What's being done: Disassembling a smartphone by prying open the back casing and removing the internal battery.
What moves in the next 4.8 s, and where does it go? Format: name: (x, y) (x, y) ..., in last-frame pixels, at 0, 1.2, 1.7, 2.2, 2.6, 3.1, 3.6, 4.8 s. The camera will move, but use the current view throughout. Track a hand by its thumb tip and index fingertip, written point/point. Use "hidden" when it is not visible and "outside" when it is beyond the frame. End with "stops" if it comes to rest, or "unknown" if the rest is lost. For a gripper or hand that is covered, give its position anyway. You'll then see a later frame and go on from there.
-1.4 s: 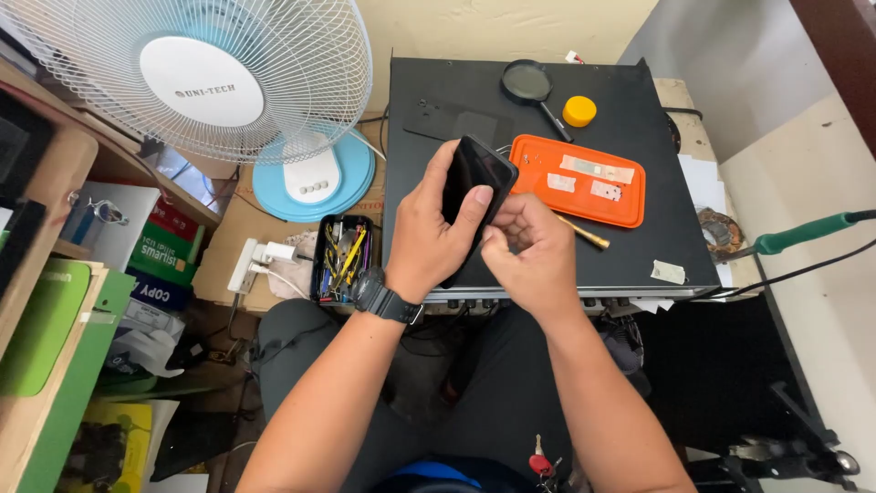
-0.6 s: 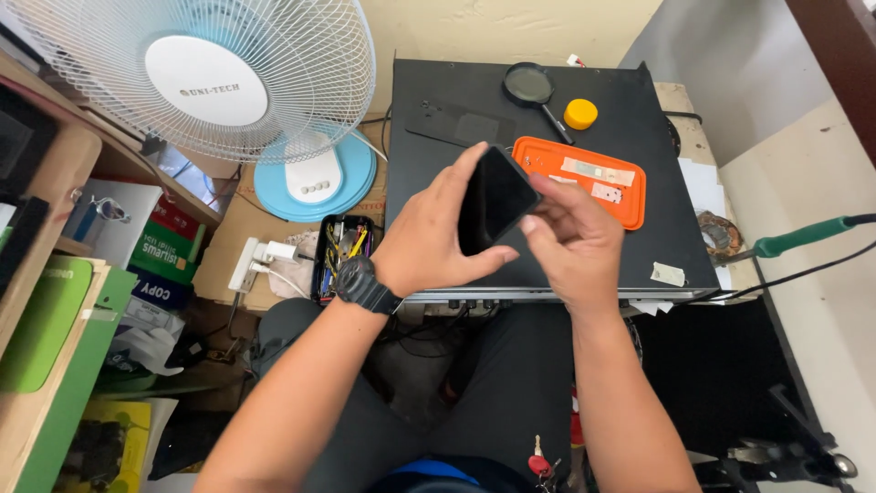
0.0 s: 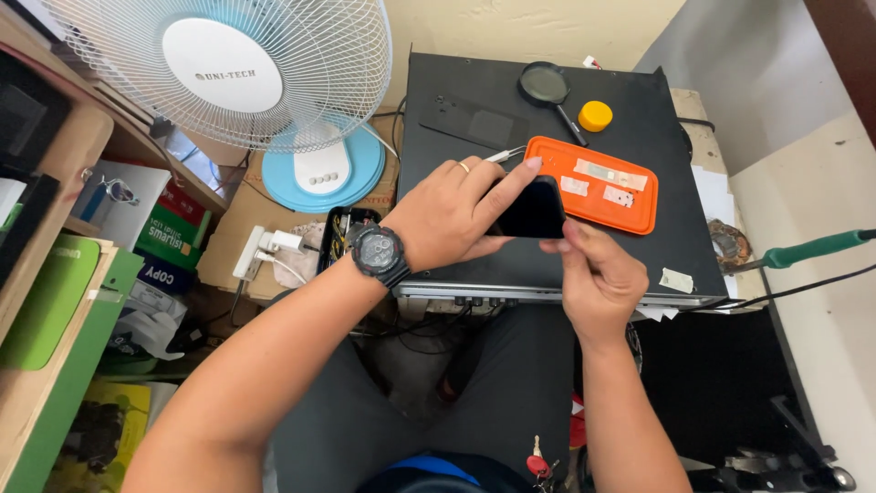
black smartphone: (520, 208) (500, 243) (499, 243) (505, 233) (483, 167) (441, 194) (435, 182) (456, 193)
left hand: (512, 227)/(537, 162) (482, 257)/(526, 214) (478, 236)/(525, 209) (483, 231)/(530, 197) (464, 183)/(408, 138) (455, 174)/(370, 150) (469, 186)/(372, 124) (441, 174)/(419, 117)
right hand: (564, 241)/(567, 225) (537, 269)/(529, 278) (533, 258)/(525, 227) (539, 241)/(534, 219) (553, 227)/(559, 208) (497, 250)/(489, 245) (489, 261)/(490, 256) (473, 250)/(477, 249)

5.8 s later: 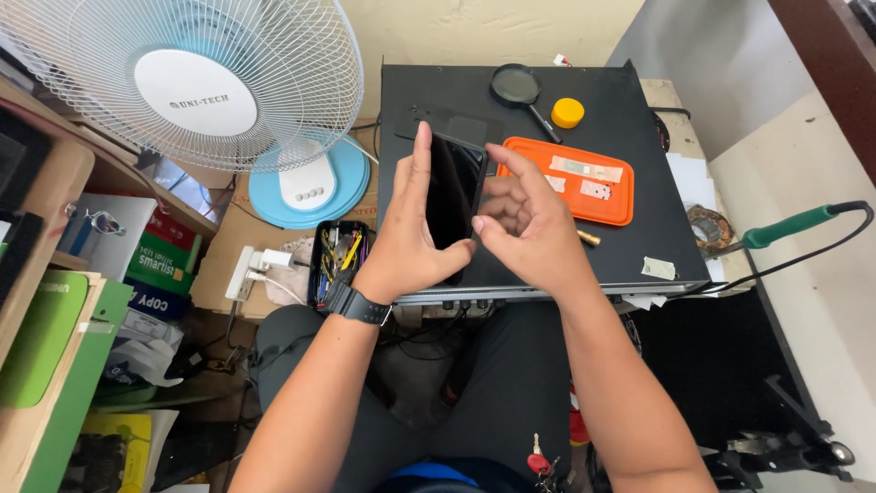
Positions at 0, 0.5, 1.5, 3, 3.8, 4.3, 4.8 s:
black smartphone: (454, 200) (463, 200) (471, 192) (495, 220) (480, 189) (438, 185) (437, 205)
left hand: (465, 238)/(420, 126) (468, 246)/(439, 125) (460, 237)/(460, 117) (453, 244)/(498, 169) (456, 225)/(473, 142) (469, 216)/(436, 171) (462, 226)/(441, 193)
right hand: (484, 223)/(496, 148) (489, 215)/(492, 144) (510, 195)/(512, 166) (535, 191)/(522, 182) (518, 142)/(507, 123) (461, 240)/(458, 198) (458, 252)/(461, 213)

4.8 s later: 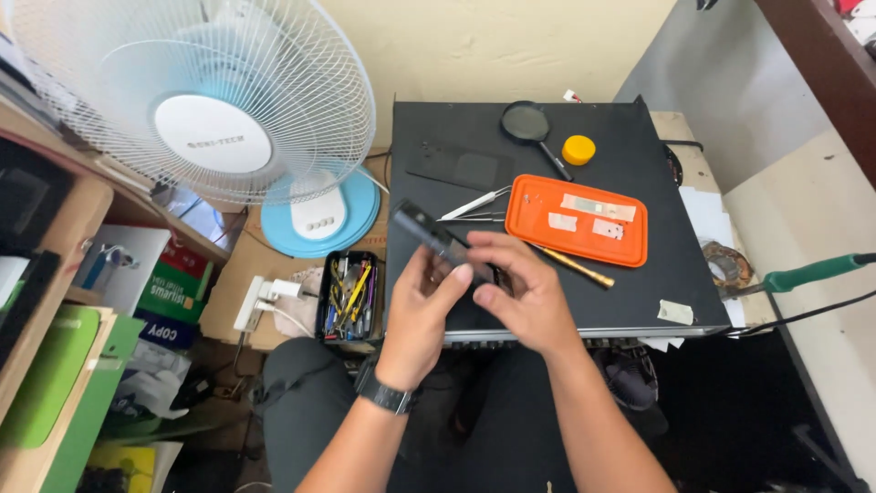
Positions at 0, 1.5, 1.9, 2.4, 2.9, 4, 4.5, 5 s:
black smartphone: (445, 244) (459, 284) (459, 283) (461, 284) (460, 284) (450, 279) stops
dark metal tweezers: (476, 218) (476, 218) (476, 218) (458, 219) (495, 216) (448, 309) (439, 303) (434, 300)
left hand: (470, 266)/(449, 231) (422, 316)/(432, 239) (426, 317)/(430, 241) (426, 321)/(430, 244) (425, 317)/(431, 240) (423, 316)/(424, 239) stops
right hand: (465, 292)/(469, 252) (485, 319)/(474, 272) (504, 248)/(491, 228) (474, 222)/(474, 218) (501, 215)/(506, 189) (452, 313)/(450, 309) stops

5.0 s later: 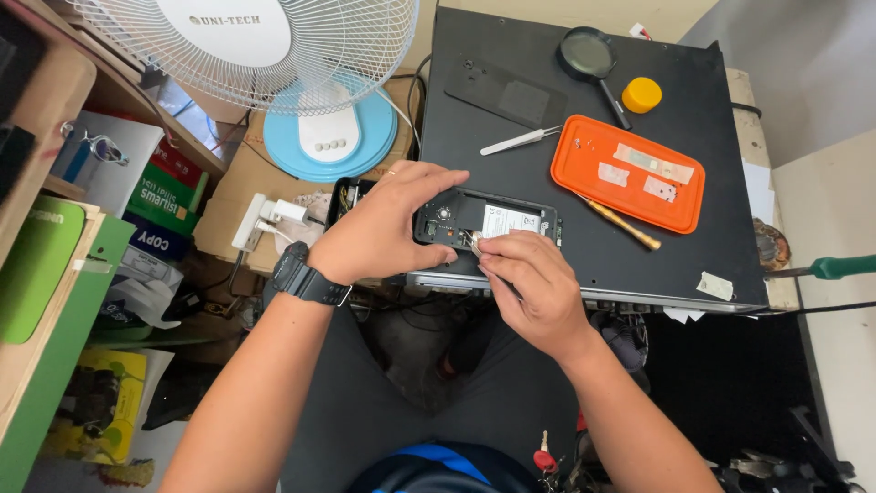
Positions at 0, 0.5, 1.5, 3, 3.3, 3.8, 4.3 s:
dark metal tweezers: (480, 249) (483, 249) (484, 249) (485, 255) (488, 253) (510, 252) (483, 250)
right hand: (482, 263)/(480, 261) (484, 262)/(484, 262) (483, 261)/(485, 261) (482, 260)/(485, 263) (484, 260)/(489, 259) (488, 250)/(490, 243) (483, 257)/(480, 258)

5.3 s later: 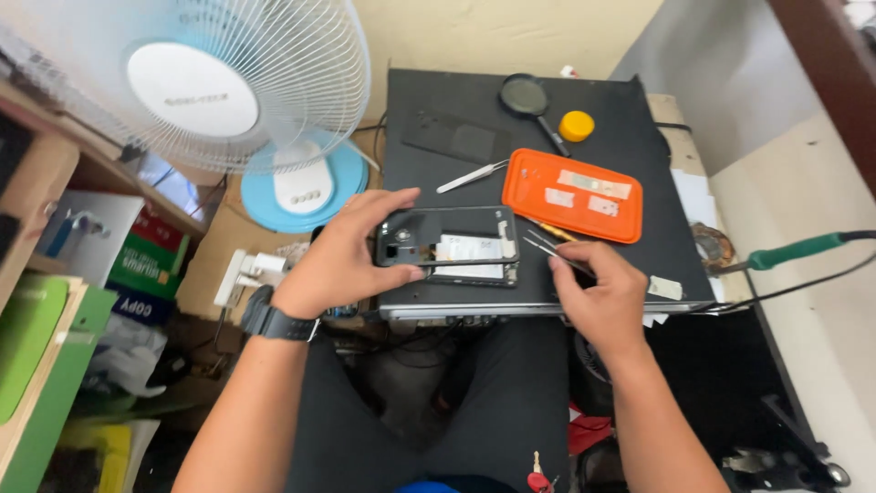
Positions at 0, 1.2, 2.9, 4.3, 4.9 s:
black smartphone: (454, 255) (459, 257) (474, 259) (476, 251) (479, 249)
black phone rear casing frame: (446, 236) (461, 127) stops
dark metal tweezers: (557, 252) (540, 251) (513, 244) (514, 236) (516, 237)
left hand: (413, 278)/(417, 195) (459, 205)/(469, 157) (466, 286)/(455, 226) unknown
right hand: (556, 256)/(562, 253) (553, 261)/(548, 246) (522, 258)/(517, 243) (527, 245)/(521, 236) (528, 246)/(521, 237)

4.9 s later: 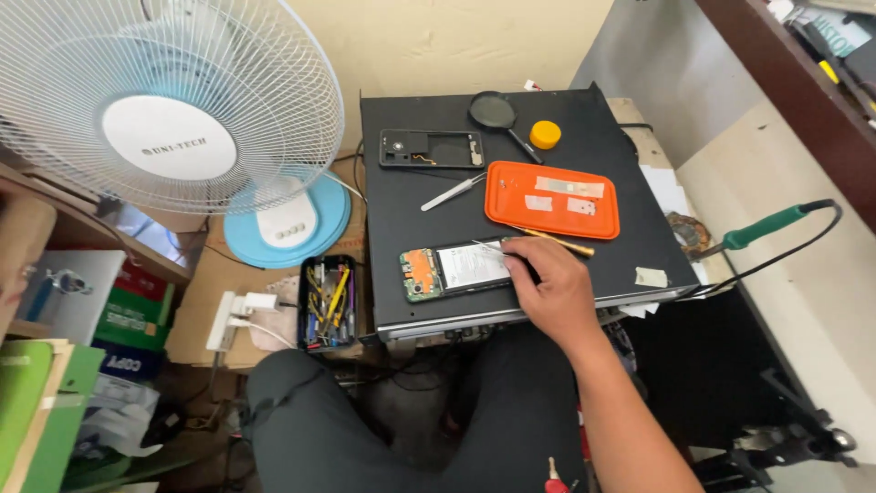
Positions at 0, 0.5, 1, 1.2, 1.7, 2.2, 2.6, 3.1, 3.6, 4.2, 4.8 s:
dark metal tweezers: (495, 249) (498, 249) (495, 250) (489, 250) (498, 261) (499, 257) (495, 254) (509, 250) (539, 248) (559, 267) (536, 250)
left hand: (440, 207)/(486, 220) (360, 316)/(400, 323) outside outside (439, 293)/(436, 284) (449, 290)/(434, 252) (443, 294)/(425, 253) (427, 311)/(418, 240) (428, 312)/(420, 236) (429, 315)/(422, 241) (429, 314)/(425, 244)
right hand: (508, 257)/(500, 249) (510, 256)/(501, 249) (506, 261)/(500, 250) (502, 260)/(496, 251) (509, 269)/(501, 259) (517, 264)/(504, 255) (512, 260)/(502, 252) (528, 256)/(521, 246) (547, 258)/(551, 238) (573, 275)/(563, 270) (546, 263)/(535, 234)

